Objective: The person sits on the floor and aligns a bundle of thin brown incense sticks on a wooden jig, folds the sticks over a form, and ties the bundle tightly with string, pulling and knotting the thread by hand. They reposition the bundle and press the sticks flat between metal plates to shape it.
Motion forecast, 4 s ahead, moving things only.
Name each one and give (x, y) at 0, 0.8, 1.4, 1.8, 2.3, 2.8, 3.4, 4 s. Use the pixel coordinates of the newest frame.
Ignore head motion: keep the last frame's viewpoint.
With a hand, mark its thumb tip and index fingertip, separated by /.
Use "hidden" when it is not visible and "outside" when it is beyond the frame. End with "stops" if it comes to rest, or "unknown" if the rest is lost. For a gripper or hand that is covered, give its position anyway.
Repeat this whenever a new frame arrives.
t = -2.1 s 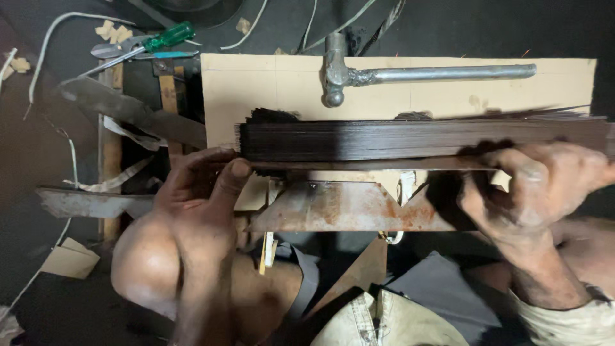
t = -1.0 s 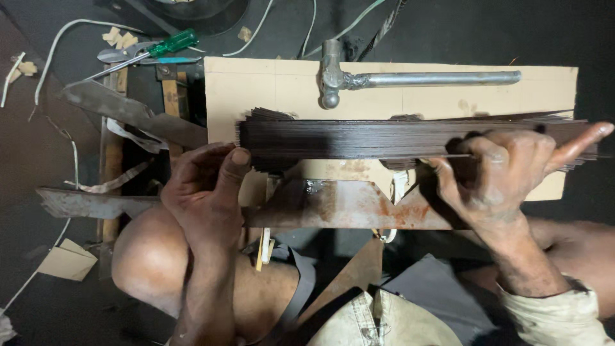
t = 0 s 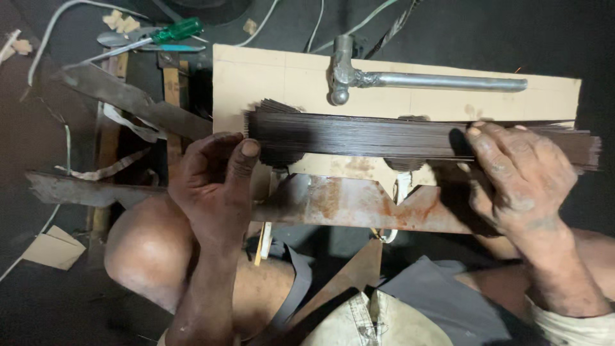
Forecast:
rusty notched metal plate: (394, 213) (394, 213) (394, 213) (394, 213) (391, 206) (425, 189) (484, 166) (490, 162)
left hand: (250, 149)/(234, 140) (299, 154)/(291, 141) (307, 162)/(307, 149) (320, 144)/(310, 147) (357, 235)/(370, 211) (392, 206)/(440, 181) (481, 192)/(562, 147) (529, 189)/(592, 147)
right hand: (467, 172)/(478, 133) (490, 179)/(492, 162) (494, 173)/(492, 165) (499, 167)/(501, 154) (451, 228)/(440, 203) (522, 212)/(519, 203) (526, 175)/(558, 172) (531, 179)/(550, 177)

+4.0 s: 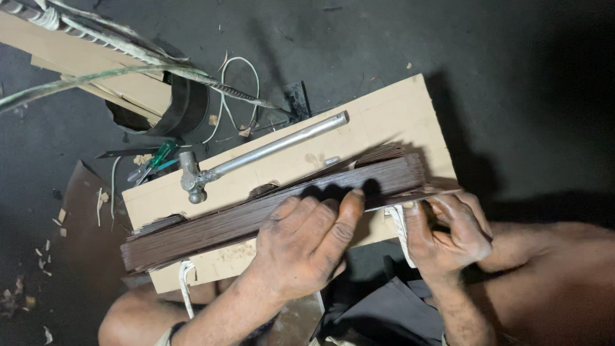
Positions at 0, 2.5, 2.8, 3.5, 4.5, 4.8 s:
rusty notched metal plate: (322, 211) (287, 233) (287, 226) (289, 215) hidden hidden
pointed brown metal plate: (302, 322) (302, 322) (302, 322) (302, 322) outside outside
left hand: (341, 237)/(356, 188) (240, 245)/(230, 244) (245, 238)/(234, 232) (230, 242)/(225, 239) (210, 315)/(174, 308) outside

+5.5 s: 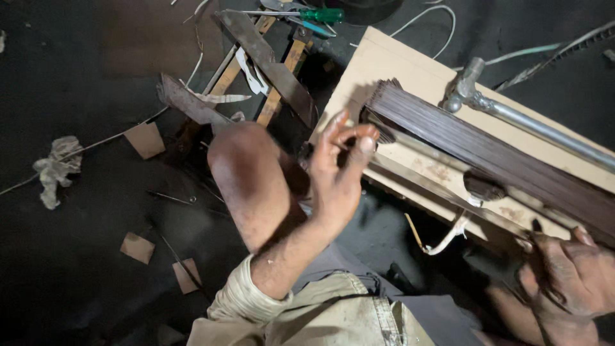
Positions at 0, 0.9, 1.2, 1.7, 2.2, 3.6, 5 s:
pointed brown metal plate: (466, 209) (459, 209) (502, 174) (473, 170) (468, 165) (488, 181) (485, 198)
left hand: (370, 144)/(348, 113) (369, 166)/(364, 136) (375, 144)/(341, 102) (371, 143)/(338, 104) (371, 135)/(361, 105) (366, 100)/(362, 105) (366, 123)/(350, 108)
right hand: (532, 256)/(543, 242) (409, 221)/(415, 173) (456, 171)/(463, 139) (442, 165)/(445, 135) (431, 167)/(433, 128) (493, 224)/(524, 204) (521, 227)/(563, 234)

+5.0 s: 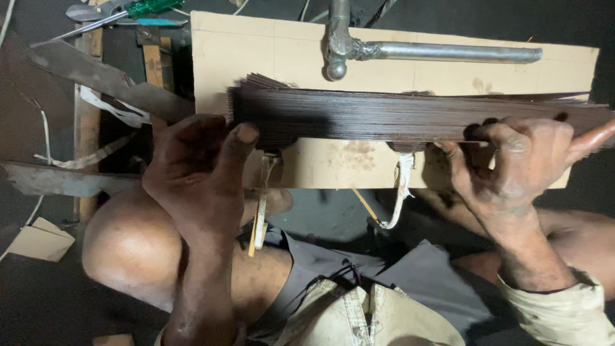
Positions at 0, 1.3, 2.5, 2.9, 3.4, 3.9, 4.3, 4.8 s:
left hand: (244, 131)/(218, 120) (271, 137)/(243, 118) (328, 134)/(310, 131) (333, 132)/(309, 125) (435, 95)/(412, 51) (169, 79)/(165, 69) (212, 93)/(196, 79) (214, 31)/(193, 26)
right hand: (451, 150)/(489, 140) (504, 172)/(539, 139) (524, 139)/(527, 135) (528, 132)/(535, 126) (531, 120)/(558, 112) outside/(588, 106) outside/(584, 114) outside

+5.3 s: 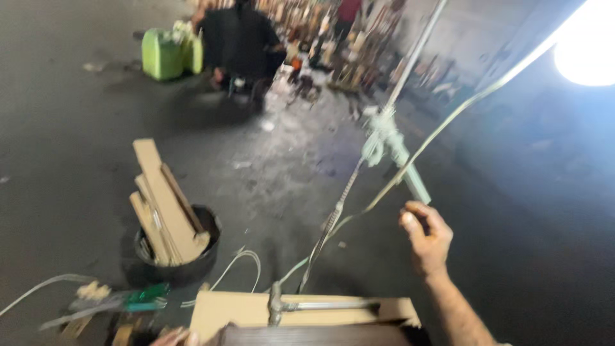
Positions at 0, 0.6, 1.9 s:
pale green electrical cable: (411, 161) (413, 169) (341, 238)
left hand: (204, 294)/(193, 290) (203, 303)/(195, 298) (195, 343)/(188, 339)
right hand: (409, 215)/(410, 204) (369, 220)/(375, 201) (332, 217)/(338, 240)

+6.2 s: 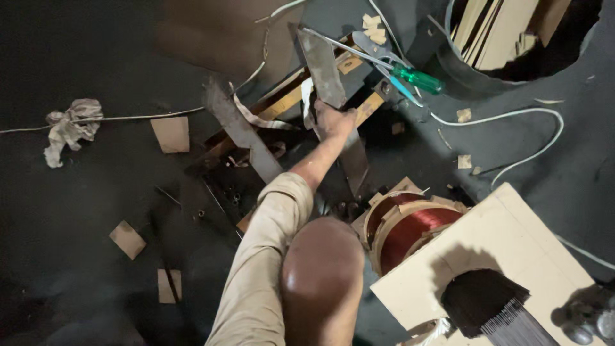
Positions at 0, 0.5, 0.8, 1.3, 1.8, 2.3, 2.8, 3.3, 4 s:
bunch of grey notched metal plates: (336, 111) (320, 112) (276, 100) (289, 298) outside outside outside outside outside
left hand: (360, 100)/(319, 91) (337, 103)/(330, 88) (284, 108)/(303, 68) outside/(252, 294) outside outside outside outside outside

